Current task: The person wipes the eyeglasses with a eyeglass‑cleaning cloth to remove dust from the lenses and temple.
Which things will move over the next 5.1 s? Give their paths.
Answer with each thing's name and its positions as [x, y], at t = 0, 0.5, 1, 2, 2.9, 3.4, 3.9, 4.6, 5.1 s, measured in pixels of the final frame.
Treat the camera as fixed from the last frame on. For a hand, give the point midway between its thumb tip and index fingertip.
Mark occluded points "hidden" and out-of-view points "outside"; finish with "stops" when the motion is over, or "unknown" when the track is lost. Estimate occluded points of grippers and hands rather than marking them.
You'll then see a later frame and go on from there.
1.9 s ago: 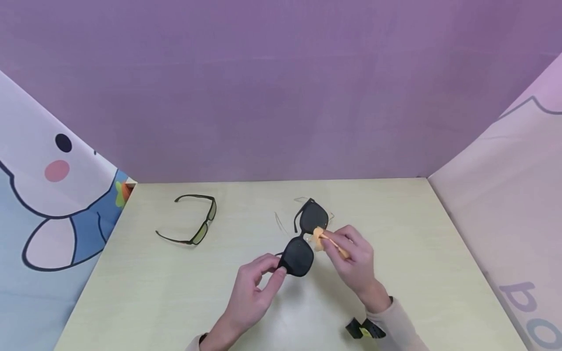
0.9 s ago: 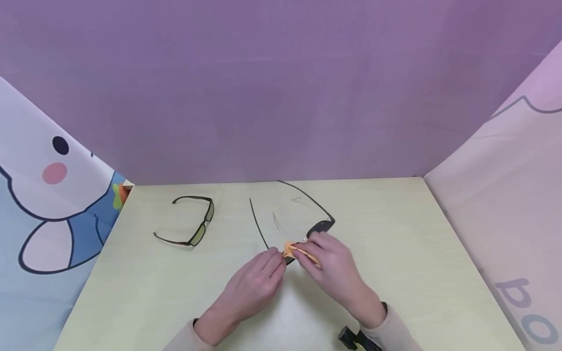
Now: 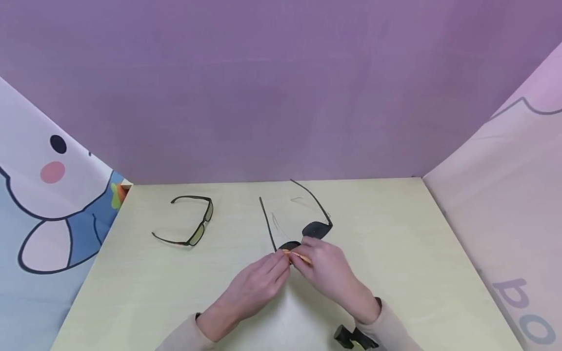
orange cleaning cloth: [294, 254] [293, 255] [293, 256] [296, 259] [292, 251] [292, 251] [290, 249] [310, 252] [314, 257]
right hand: [291, 257] [289, 256] [289, 257] [286, 258] [291, 254] [291, 257] [289, 249] [308, 240] [308, 237]

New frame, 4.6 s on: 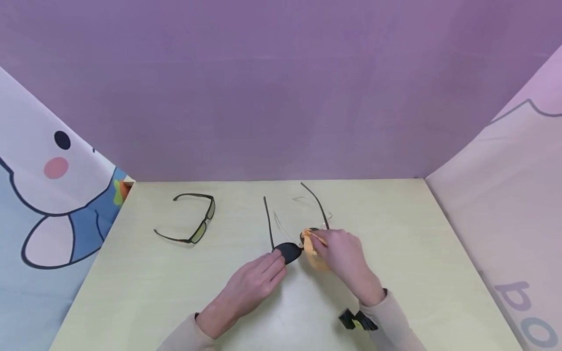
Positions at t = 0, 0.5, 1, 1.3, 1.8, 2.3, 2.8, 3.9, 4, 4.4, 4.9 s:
black sunglasses: [301, 246] [303, 247] [304, 250] [305, 253] [305, 255] [307, 256] [304, 252] [279, 219] [277, 217] [281, 221] [264, 215]
orange cleaning cloth: [312, 252] [316, 256] [316, 256] [316, 261] [315, 264] [316, 264] [313, 265] [298, 253] [301, 251] [307, 246] [298, 250]
left hand: [278, 268] [279, 270] [282, 272] [282, 274] [281, 275] [282, 275] [278, 271] [263, 246] [262, 246] [274, 250] [257, 242]
right hand: [311, 239] [310, 236] [310, 237] [308, 242] [308, 247] [309, 248] [304, 246] [299, 246] [300, 244] [284, 256] [289, 257]

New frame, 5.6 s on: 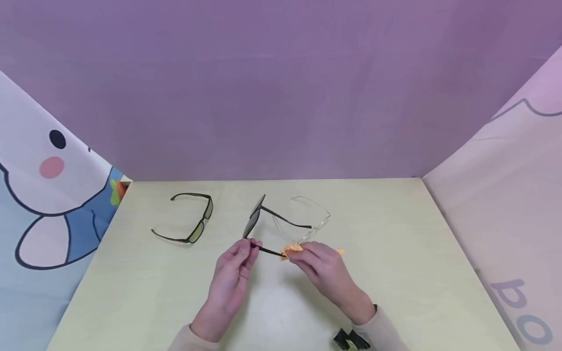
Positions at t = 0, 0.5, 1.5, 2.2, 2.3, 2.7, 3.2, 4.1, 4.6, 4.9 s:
black sunglasses: [256, 215] [267, 220] [262, 224] [278, 229] [284, 232] [288, 245] [290, 248] [287, 246] [288, 250] [285, 245]
orange cleaning cloth: [295, 250] [287, 250] [283, 261] [307, 232] [303, 234] [299, 260] [303, 263] [300, 292] [298, 274] [297, 284]
left hand: [249, 242] [260, 245] [256, 247] [261, 252] [268, 255] [272, 262] [274, 267] [271, 265] [273, 269] [269, 266]
right hand: [287, 259] [276, 259] [276, 264] [303, 239] [298, 242] [296, 260] [298, 256] [291, 286] [293, 268] [291, 282]

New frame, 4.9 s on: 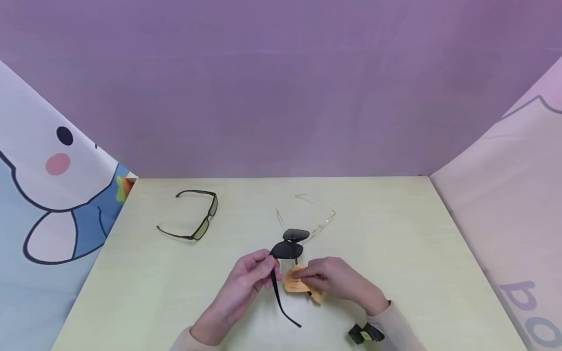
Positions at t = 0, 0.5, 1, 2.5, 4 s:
black sunglasses: [291, 244] [290, 238] [297, 243] [295, 235] [268, 220]
orange cleaning cloth: [301, 283] [314, 248] [313, 244] [308, 257] [319, 259]
left hand: [275, 264] [274, 265] [281, 279] [275, 267] [254, 252]
right hand: [296, 281] [311, 238] [307, 233] [308, 240] [320, 249]

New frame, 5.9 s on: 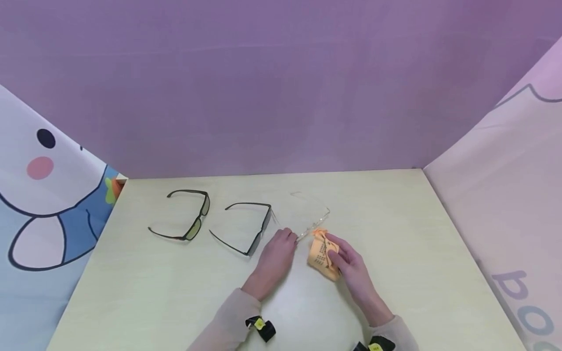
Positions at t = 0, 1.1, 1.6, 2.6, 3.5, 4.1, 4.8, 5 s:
orange cleaning cloth: [323, 253] [309, 245] [306, 245] [302, 250] [306, 248] [304, 250] [304, 250] [303, 244]
gold wire-frame clear eyeglasses: [313, 226] [306, 225] [305, 225] [301, 223] [304, 224] [302, 225] stops
left hand: [295, 241] [294, 255] [290, 257] [284, 255] stops
right hand: [325, 244] [300, 258] [296, 259] [293, 271] [299, 266] [297, 270] [301, 267] [308, 258]

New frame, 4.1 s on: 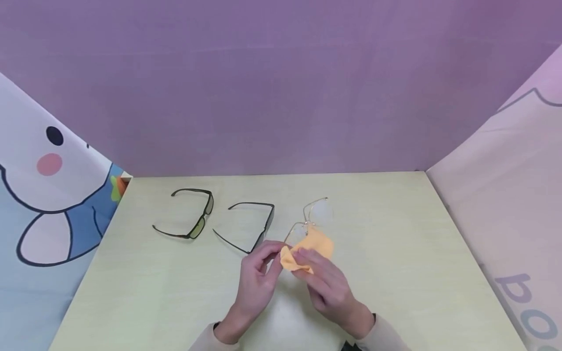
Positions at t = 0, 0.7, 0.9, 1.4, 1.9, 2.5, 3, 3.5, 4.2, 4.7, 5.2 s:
orange cleaning cloth: [308, 249] [308, 249] [308, 243] [306, 245] [302, 253] [349, 204] [318, 212] [319, 213] [320, 211] [318, 213] [313, 220]
right hand: [301, 269] [305, 266] [312, 257] [310, 259] [307, 268] [351, 219] [319, 230] [316, 234] [321, 227] [321, 230] [314, 238]

